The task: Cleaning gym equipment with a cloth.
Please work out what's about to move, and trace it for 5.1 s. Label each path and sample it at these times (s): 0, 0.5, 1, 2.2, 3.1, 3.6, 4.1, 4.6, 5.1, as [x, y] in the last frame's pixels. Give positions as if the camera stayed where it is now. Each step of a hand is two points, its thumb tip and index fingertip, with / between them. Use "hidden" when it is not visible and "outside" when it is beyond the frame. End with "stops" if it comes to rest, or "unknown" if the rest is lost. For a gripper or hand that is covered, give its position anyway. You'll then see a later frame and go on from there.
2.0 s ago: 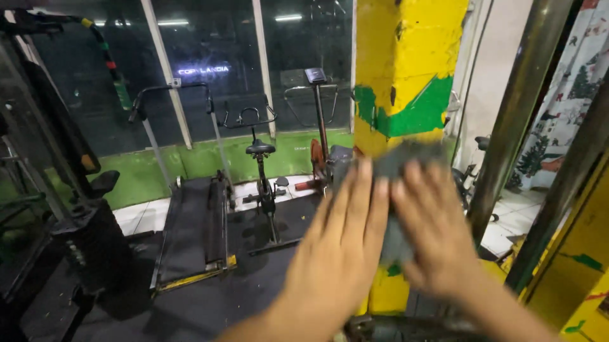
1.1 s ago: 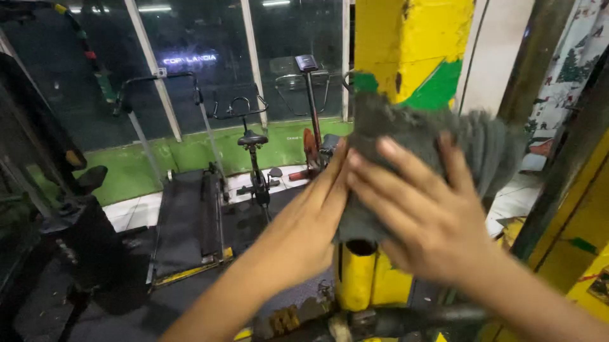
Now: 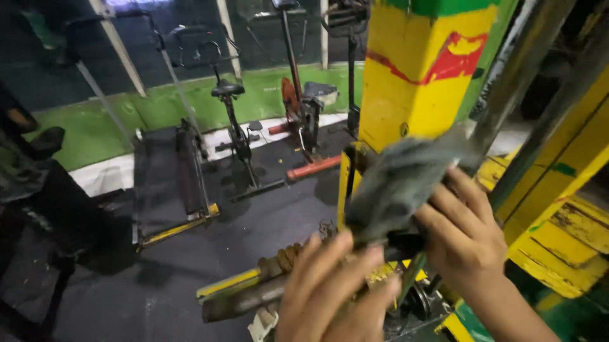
dark grey cleaning cloth: [400, 188] [414, 280] [436, 263] [431, 266] [438, 149] [466, 28] [461, 24] [449, 20] [441, 38]
left hand: [377, 304]/[389, 281] outside/[395, 321] [394, 338]/[382, 292] [433, 260]/[419, 242] [447, 178]/[424, 146] [458, 52]/[420, 17] [458, 50]/[418, 18] [447, 41]/[405, 10] [443, 46]/[401, 14]
right hand: [434, 213]/[426, 199] [401, 316]/[411, 289] [426, 291]/[441, 266] [465, 291]/[460, 253] [426, 201]/[454, 154] [440, 93]/[471, 48] [453, 70]/[467, 33] [449, 56]/[461, 21] [444, 66]/[455, 30]

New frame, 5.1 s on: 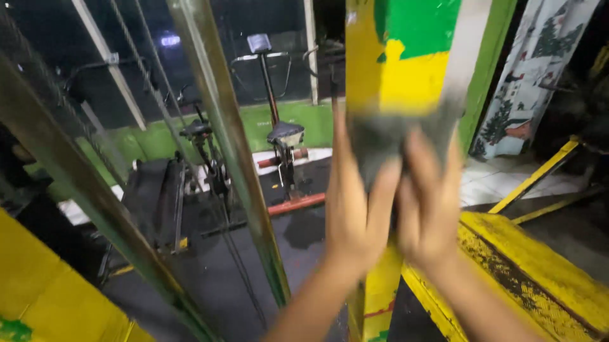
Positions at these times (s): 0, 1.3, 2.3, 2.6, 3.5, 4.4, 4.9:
dark grey cleaning cloth: [398, 147] [366, 239] [369, 334] [375, 256] [394, 83] [388, 178] [375, 167]
left hand: [394, 164]/[339, 112] [350, 256]/[303, 216] outside/[344, 315] [385, 288]/[338, 240] [400, 138]/[339, 88] [372, 203]/[349, 160] [361, 211]/[323, 166]
right hand: [411, 179]/[419, 137] [378, 267]/[393, 244] outside/[380, 334] [375, 287]/[394, 262] [387, 138]/[436, 85] [392, 201]/[426, 162] [390, 200]/[429, 162]

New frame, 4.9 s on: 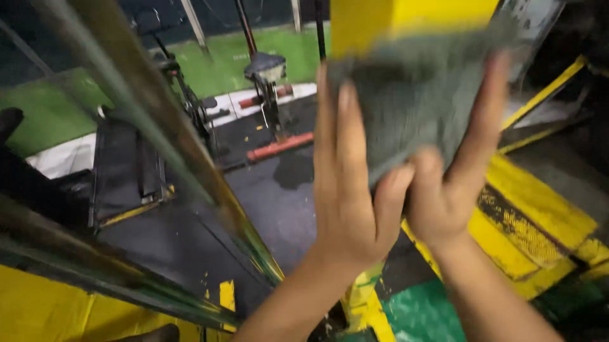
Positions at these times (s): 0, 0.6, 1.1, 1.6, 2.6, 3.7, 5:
dark grey cleaning cloth: [414, 105] [332, 297] [368, 238] [392, 274] [418, 199] [372, 296] [337, 187]
left hand: [396, 169]/[342, 104] [328, 305]/[305, 283] [351, 257]/[319, 221] [382, 290]/[360, 259] [413, 236]/[365, 183] [366, 311]/[339, 275] [355, 297]/[331, 259]
right hand: [423, 151]/[487, 96] [337, 301]/[349, 276] [365, 255]/[398, 222] [392, 285]/[415, 263] [441, 208]/[472, 164] [381, 298]/[387, 280] [342, 198]/[382, 162]

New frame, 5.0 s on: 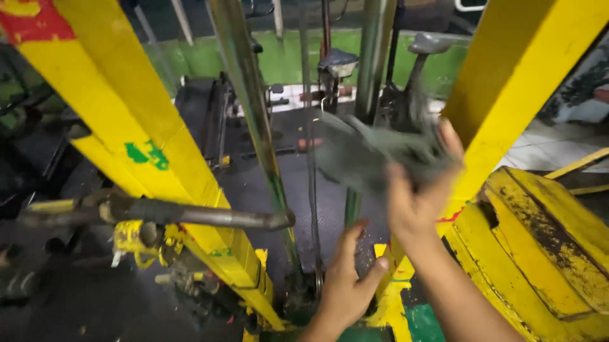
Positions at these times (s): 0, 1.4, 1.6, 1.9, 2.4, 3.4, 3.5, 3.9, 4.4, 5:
dark grey cleaning cloth: [381, 157] [359, 236] [356, 257] [406, 324] outside outside outside hidden hidden hidden
left hand: [384, 262]/[363, 228] [371, 297]/[367, 284] [376, 305]/[373, 293] [404, 326]/[401, 304] outside outside outside unknown
right hand: [384, 167]/[425, 136] [368, 246]/[350, 227] [374, 282]/[355, 256] [407, 327]/[411, 300] outside outside outside unknown

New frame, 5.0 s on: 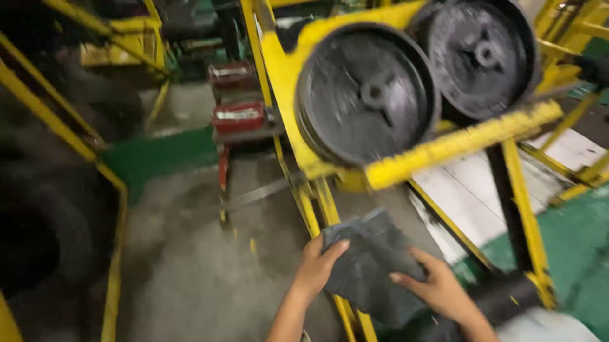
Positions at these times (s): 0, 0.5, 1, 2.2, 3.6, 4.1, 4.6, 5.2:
dark grey cleaning cloth: [373, 266] [352, 104] [352, 105] [427, 171] [392, 139] [399, 130] [393, 118] [401, 120]
left hand: [345, 242]/[348, 234] [334, 92]/[323, 84] [329, 77]/[325, 61] [367, 102]/[369, 84] [395, 112]/[392, 111] [398, 110]/[406, 98] [387, 105]/[394, 60] [383, 76]/[375, 77]
right hand: [396, 274]/[398, 257] [365, 116]/[383, 93] [333, 107]/[341, 85] [440, 165]/[435, 161] [397, 152]/[413, 139] [419, 134]/[428, 126] [409, 130]/[412, 97] [455, 128]/[464, 122]

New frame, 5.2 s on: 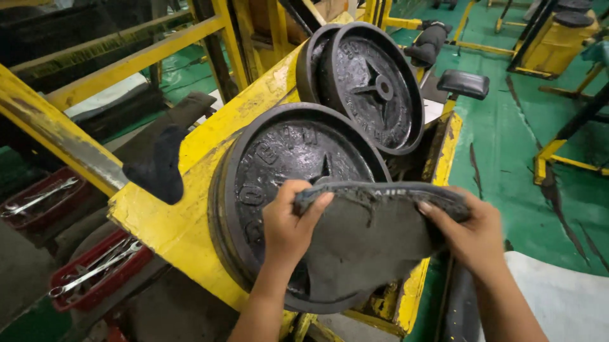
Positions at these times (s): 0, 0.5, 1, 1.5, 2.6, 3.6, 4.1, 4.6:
dark grey cleaning cloth: [373, 233] [415, 265] [399, 268] [391, 287] [301, 196] [279, 156] [267, 288] [352, 294]
left hand: [326, 193]/[312, 195] [363, 290]/[360, 271] [367, 260]/[359, 235] [370, 297]/[372, 226] [258, 210]/[242, 192] [223, 200]/[201, 178] [242, 208]/[228, 190] [331, 240]/[327, 207]
right hand: [427, 209]/[430, 197] [482, 308]/[472, 288] [426, 254]/[440, 245] [405, 293]/[394, 270] [318, 210]/[307, 185] [296, 170]/[284, 147] [285, 281]/[260, 267] [367, 285]/[352, 279]

